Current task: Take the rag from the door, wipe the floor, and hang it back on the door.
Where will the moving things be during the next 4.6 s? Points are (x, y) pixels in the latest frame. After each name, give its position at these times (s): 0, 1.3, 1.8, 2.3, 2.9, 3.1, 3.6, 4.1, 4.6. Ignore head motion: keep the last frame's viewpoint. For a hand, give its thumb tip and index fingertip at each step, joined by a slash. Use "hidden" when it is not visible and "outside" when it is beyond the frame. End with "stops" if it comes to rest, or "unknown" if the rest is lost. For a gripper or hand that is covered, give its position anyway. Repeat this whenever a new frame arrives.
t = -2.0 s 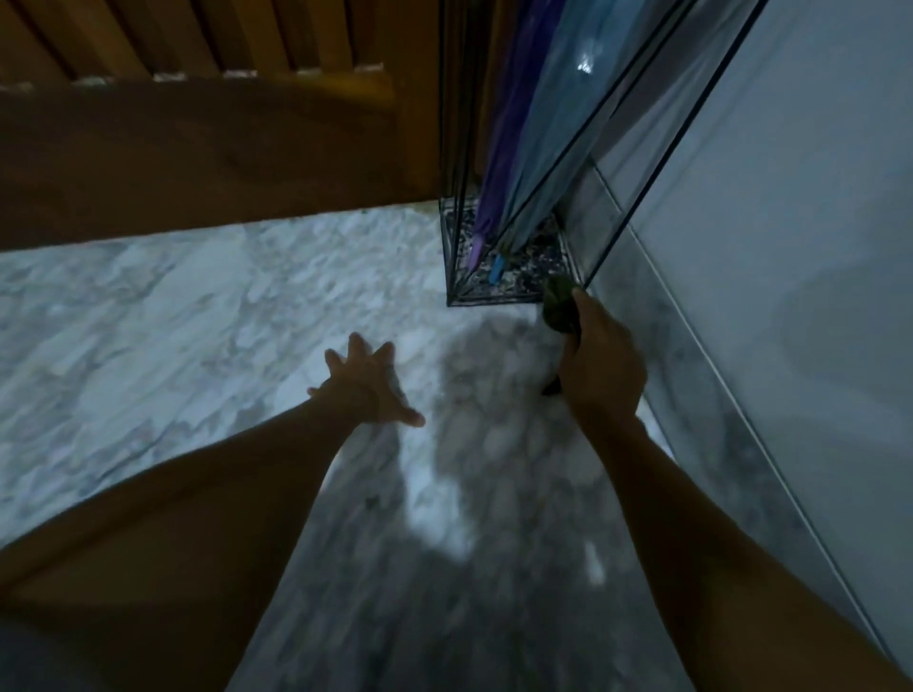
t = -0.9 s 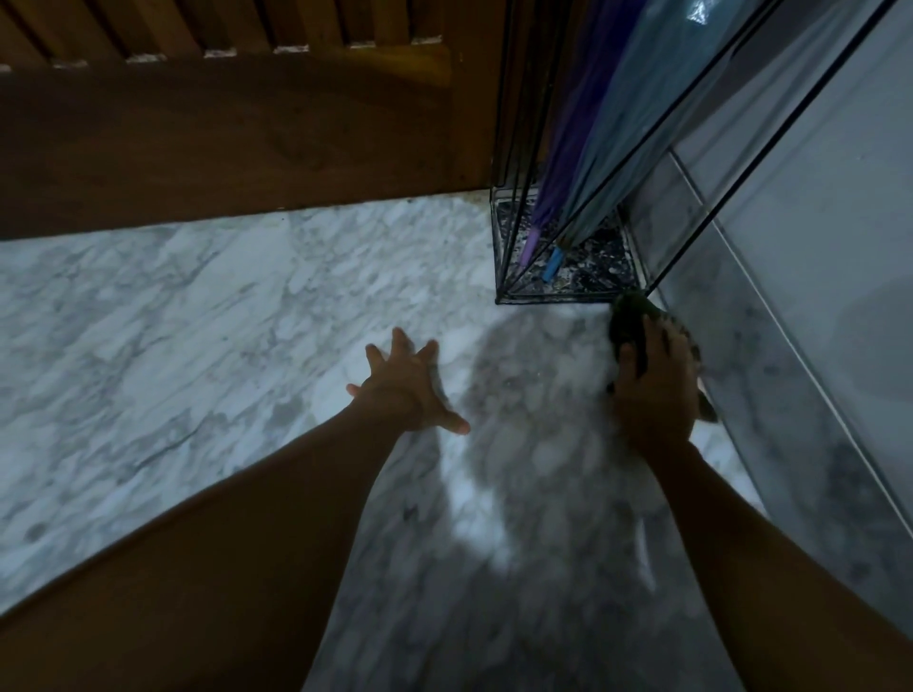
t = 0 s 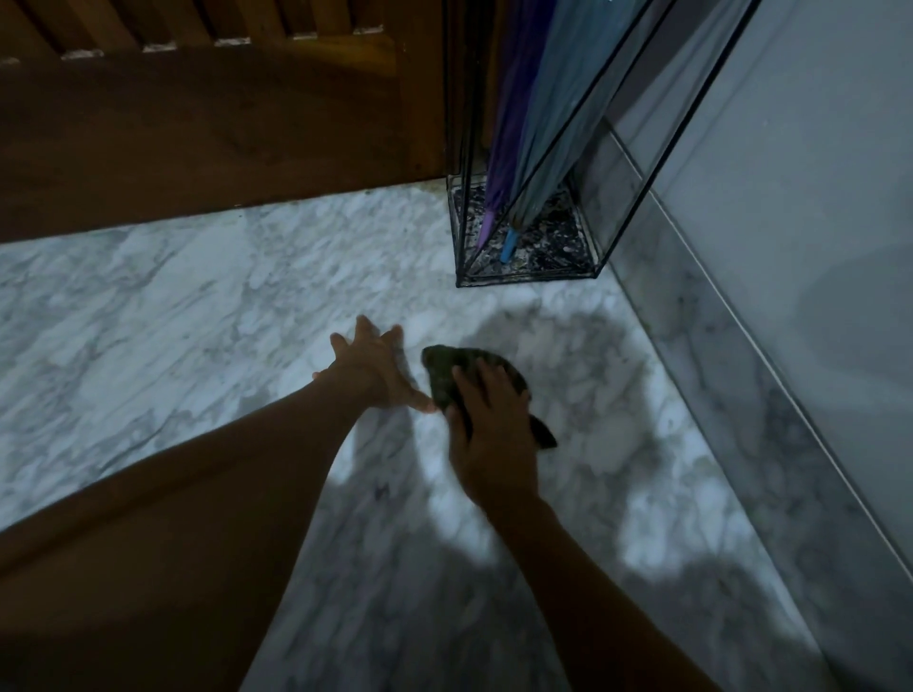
green striped rag: (471, 380) (376, 258) (370, 208) (347, 220) (361, 289) (400, 326) (600, 307) (421, 339) outside
left hand: (444, 409)/(399, 330) (344, 340)/(315, 260) (343, 341)/(317, 260) (343, 341)/(317, 258) (345, 339)/(316, 262) (352, 324)/(340, 300) (449, 387)/(418, 333) (422, 359)/(413, 356) outside
right hand: (455, 406)/(459, 374) (372, 274)/(377, 244) (374, 222)/(375, 194) (353, 235)/(349, 207) (358, 316)/(361, 294) (398, 356)/(397, 321) (593, 328)/(609, 300) (431, 356)/(426, 334) outside

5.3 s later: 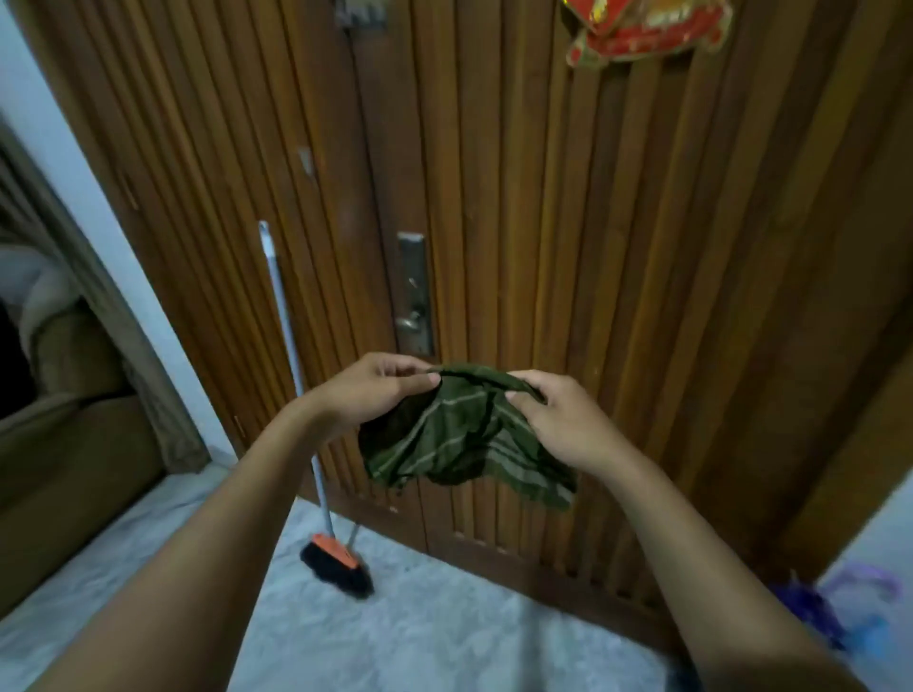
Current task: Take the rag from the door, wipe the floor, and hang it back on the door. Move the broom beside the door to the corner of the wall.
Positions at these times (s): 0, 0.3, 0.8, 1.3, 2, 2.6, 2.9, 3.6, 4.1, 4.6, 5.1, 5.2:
green striped rag: (465, 431) (376, 309) (323, 229) (311, 214) (323, 208) stops
gray-handled broom with orange head: (298, 388) (298, 388) (298, 388) (298, 388) (298, 388) (298, 388) (298, 388) (298, 388) (282, 346) (276, 337) (379, 438) (442, 488)
left hand: (442, 373)/(450, 389) (339, 240)/(350, 259) (294, 186)/(296, 177) (289, 178)/(286, 170) (298, 185)/(302, 174) (296, 189)/(307, 183) (296, 197)/(306, 185) (273, 289)/(274, 284) (284, 299)/(291, 302) (282, 273)/(288, 273) (352, 326)/(378, 295) (403, 364)/(454, 339)
right hand: (504, 381)/(488, 379) (394, 233)/(387, 257) (325, 168)/(328, 179) (318, 175)/(310, 172) (318, 193)/(324, 185) (310, 188)/(317, 171) (308, 193)/(319, 178) (281, 327)/(295, 320) (284, 341)/(290, 339) (280, 328)/(294, 336) (346, 444)/(384, 432) (395, 494)/(423, 488)

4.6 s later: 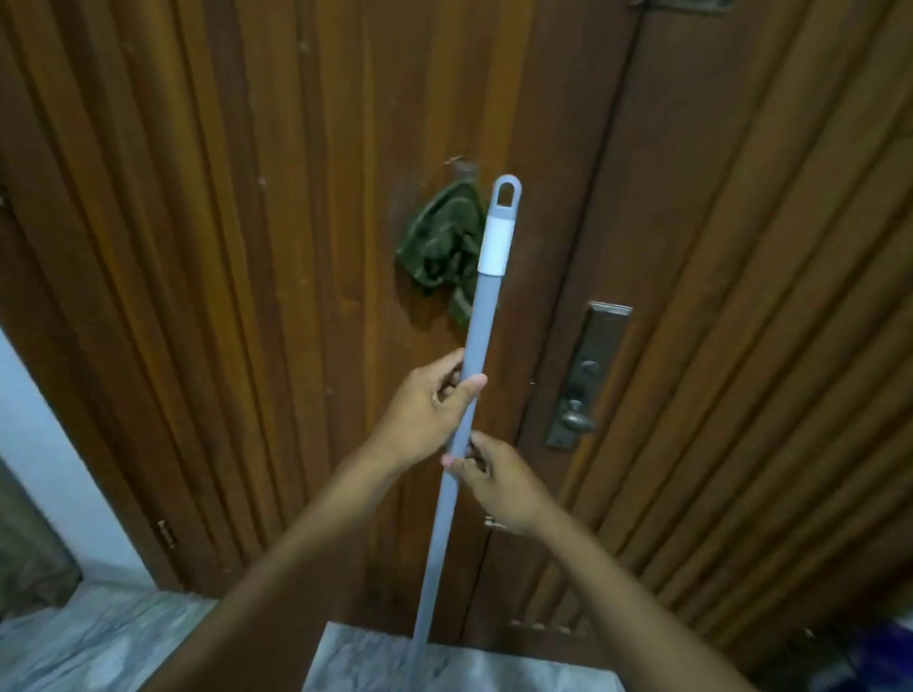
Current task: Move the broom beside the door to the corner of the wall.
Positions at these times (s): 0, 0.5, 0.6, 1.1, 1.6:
gray-handled broom with orange head: (451, 478) (829, 648) outside outside outside
left hand: (484, 376)/(490, 373) outside outside unknown
right hand: (439, 456)/(444, 459) outside outside outside outside

